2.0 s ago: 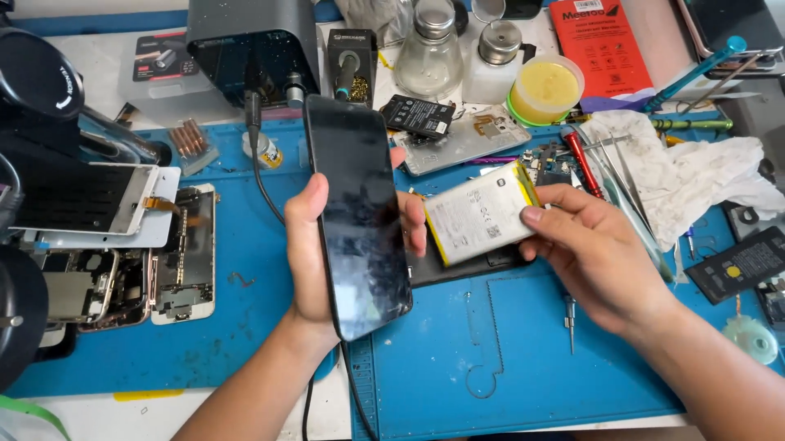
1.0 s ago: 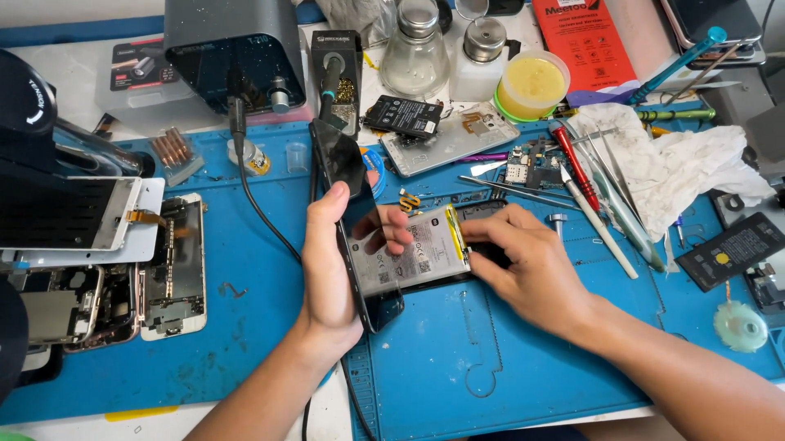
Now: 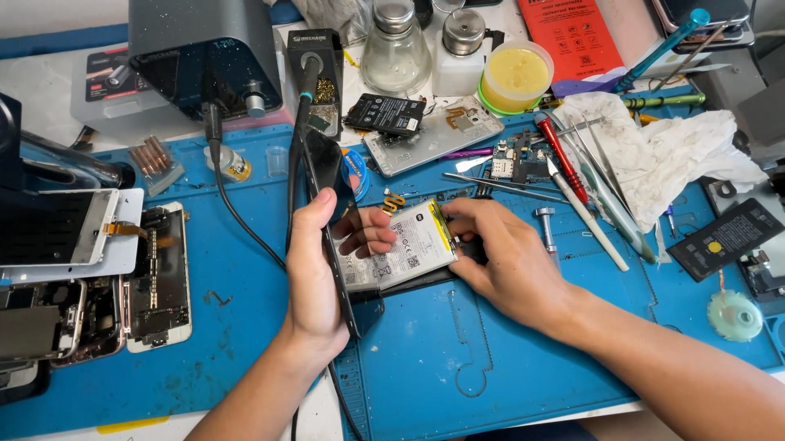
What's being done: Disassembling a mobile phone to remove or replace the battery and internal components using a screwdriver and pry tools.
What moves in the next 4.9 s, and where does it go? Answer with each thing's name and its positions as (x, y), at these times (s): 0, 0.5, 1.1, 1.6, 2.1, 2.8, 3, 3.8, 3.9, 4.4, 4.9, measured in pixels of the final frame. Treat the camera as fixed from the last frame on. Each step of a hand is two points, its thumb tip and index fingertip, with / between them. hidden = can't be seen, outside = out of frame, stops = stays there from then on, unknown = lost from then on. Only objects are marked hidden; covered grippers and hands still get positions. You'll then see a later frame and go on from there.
black smartphone body with exposed internals: (341, 230) (343, 230) (332, 234) (335, 236) (333, 235) (335, 234) (335, 234) (378, 258) (389, 274) (470, 352) (470, 334)
white phone battery with yellow edges: (410, 244) (407, 244) (397, 253) stops
left hand: (325, 193)/(364, 187) (329, 194)/(373, 199) (334, 195)/(382, 213) (334, 198)/(382, 218) (334, 199)/(380, 217) (334, 197)/(380, 218) (335, 197)/(381, 218) (362, 220)/(427, 226) (375, 226)/(448, 246) (482, 397)/(484, 294) (477, 397)/(477, 304)
right hand: (447, 254)/(449, 211) (452, 251)/(450, 213) (439, 265)/(437, 237) (448, 279)/(437, 224) (450, 257)/(435, 217) (450, 248)/(438, 204) (461, 240)/(442, 206) (490, 217)/(486, 206) (494, 217)/(489, 205) (515, 189)/(522, 193) (520, 234)/(566, 230)

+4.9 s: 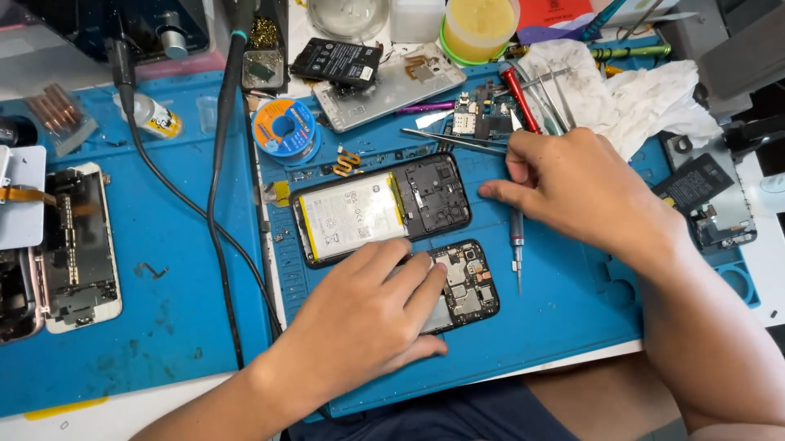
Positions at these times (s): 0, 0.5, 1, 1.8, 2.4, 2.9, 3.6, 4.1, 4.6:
black smartphone body with exposed internals: (432, 296) (426, 303) (426, 303) (426, 303) (426, 303) (426, 303) (396, 308) (387, 307) (410, 310)
gray precision screwdriver: (516, 229) (516, 227) (519, 209) (494, 204) (500, 216) (504, 215) (470, 171) stops
left hand: (439, 358)/(438, 265) (416, 285)/(432, 279) (418, 249)/(384, 263) (418, 277)/(430, 285) (443, 283)/(441, 281) (434, 283)/(432, 289) (371, 220)/(368, 219) (339, 183)/(323, 154) (336, 188)/(316, 156)
right hand: (484, 193)/(530, 187) (495, 190)/(498, 170) (497, 164)/(489, 144) (465, 167)/(461, 149) (470, 172)/(459, 153) (470, 175)/(463, 154) (421, 315)/(405, 309) (412, 327)/(389, 290) (430, 351)/(374, 264)

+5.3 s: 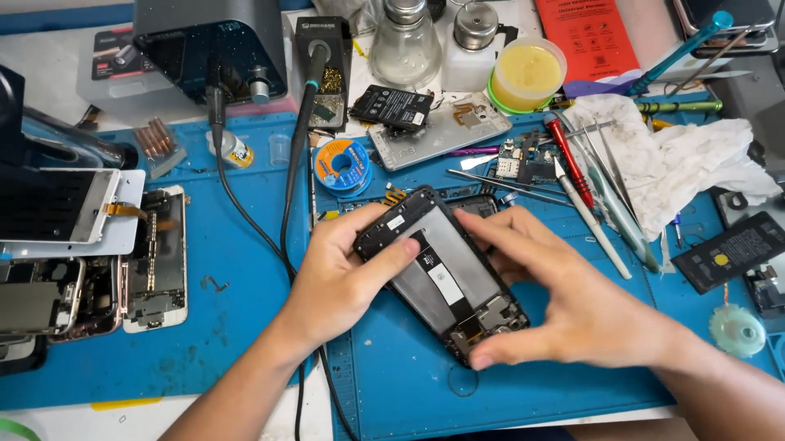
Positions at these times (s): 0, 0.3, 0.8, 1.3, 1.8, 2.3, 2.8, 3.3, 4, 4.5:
black smartphone body with exposed internals: (442, 277) (448, 317) (447, 336) (442, 335) (425, 331) (428, 336) (409, 338) (412, 338) (474, 328) (474, 328)
gray precision screwdriver: (510, 200) (510, 200) (510, 200) (510, 200) (510, 200) (510, 200) (510, 200) (510, 200) (510, 200) (552, 241)
left hand: (417, 242)/(417, 241) (444, 275)/(454, 268) (452, 290)/(463, 293) (447, 288)/(463, 286) (445, 282)/(451, 258) (456, 296)/(451, 274) (411, 291)/(436, 244) (391, 230)/(402, 218) (404, 237)/(409, 222) (477, 384)/(480, 330)
right hand: (478, 363)/(452, 216) (477, 278)/(465, 263) (471, 277)/(506, 295) (482, 254)/(502, 312) (486, 253)/(522, 302) (486, 290)/(447, 241) (497, 315)/(485, 288) (486, 324)/(480, 308) (515, 276)/(508, 278) (532, 253)/(529, 220)

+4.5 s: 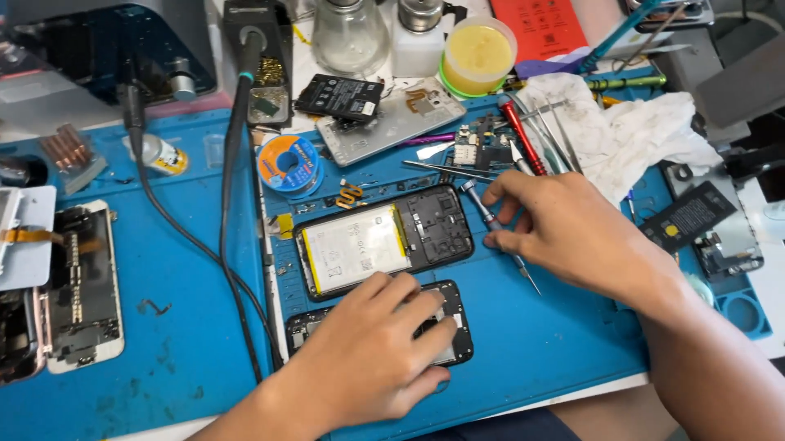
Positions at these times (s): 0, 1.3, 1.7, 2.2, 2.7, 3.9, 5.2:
gray precision screwdriver: (502, 236) (461, 241) (463, 270) (504, 270) (526, 309) (506, 307) (534, 325)
left hand: (446, 381)/(445, 326) (443, 375)/(444, 316) (444, 376)/(443, 318) (445, 374)/(444, 320) (449, 334)/(443, 311) (481, 286)/(500, 251) (490, 287)/(499, 261)
right hand: (492, 242)/(488, 207) (464, 262)/(474, 204) (470, 283)/(470, 271) (481, 302)/(511, 274) (482, 344)/(502, 298) (474, 298)/(500, 287) (480, 305)/(503, 291)

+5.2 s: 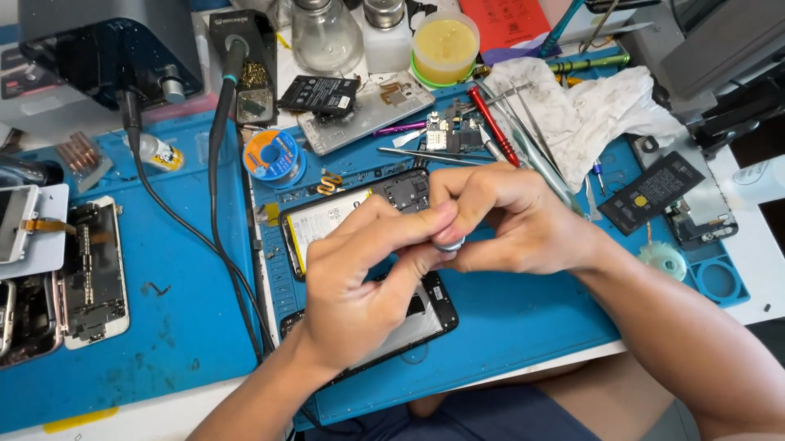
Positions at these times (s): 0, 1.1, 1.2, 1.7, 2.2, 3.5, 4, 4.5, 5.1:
gray precision screwdriver: (445, 245) (445, 241) (443, 238) (443, 246) (435, 221) (450, 242) (448, 245) (439, 234) (439, 231)
left hand: (443, 242)/(443, 213) (450, 233)/(436, 210) (445, 227)/(437, 204) (448, 238)/(430, 212) (428, 229)/(436, 183) (384, 368)/(399, 304) (433, 245)/(468, 200) (444, 246)/(448, 211) (455, 242)/(426, 208)
right hand: (439, 262)/(451, 242) (440, 257)/(441, 235) (440, 254)/(438, 231) (440, 257)/(440, 240) (428, 247)/(439, 213) (424, 279)/(461, 233) (435, 257)/(462, 243) (435, 258)/(448, 232) (442, 254)/(446, 224)

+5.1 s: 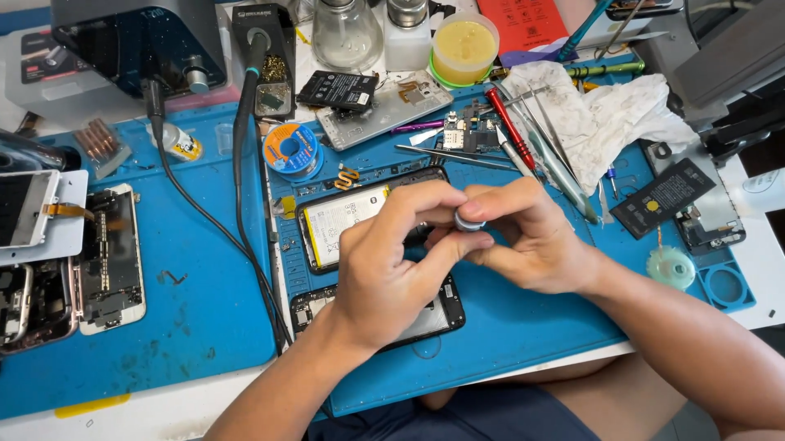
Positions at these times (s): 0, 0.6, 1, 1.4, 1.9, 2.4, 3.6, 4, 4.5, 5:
gray precision screwdriver: (466, 223) (466, 229) (467, 231) (465, 232) (462, 222) (457, 225) (473, 234) (472, 234) (469, 234) (455, 236)
left hand: (483, 234)/(458, 199) (461, 234)/(451, 211) (461, 232)/(495, 178) (476, 227)/(475, 191) (477, 228)/(473, 200) (470, 227)/(474, 212) (460, 236)/(493, 183) (483, 213)/(488, 199) (475, 232)/(489, 197) (450, 236)/(470, 176)
right hand: (464, 247)/(474, 216) (462, 246)/(470, 224) (454, 246)/(480, 232) (463, 263)/(472, 227) (468, 246)/(462, 218) (467, 242)/(464, 227) (452, 247)/(473, 229) (457, 253)/(467, 216) (461, 264)/(462, 230) (467, 251)/(465, 228)

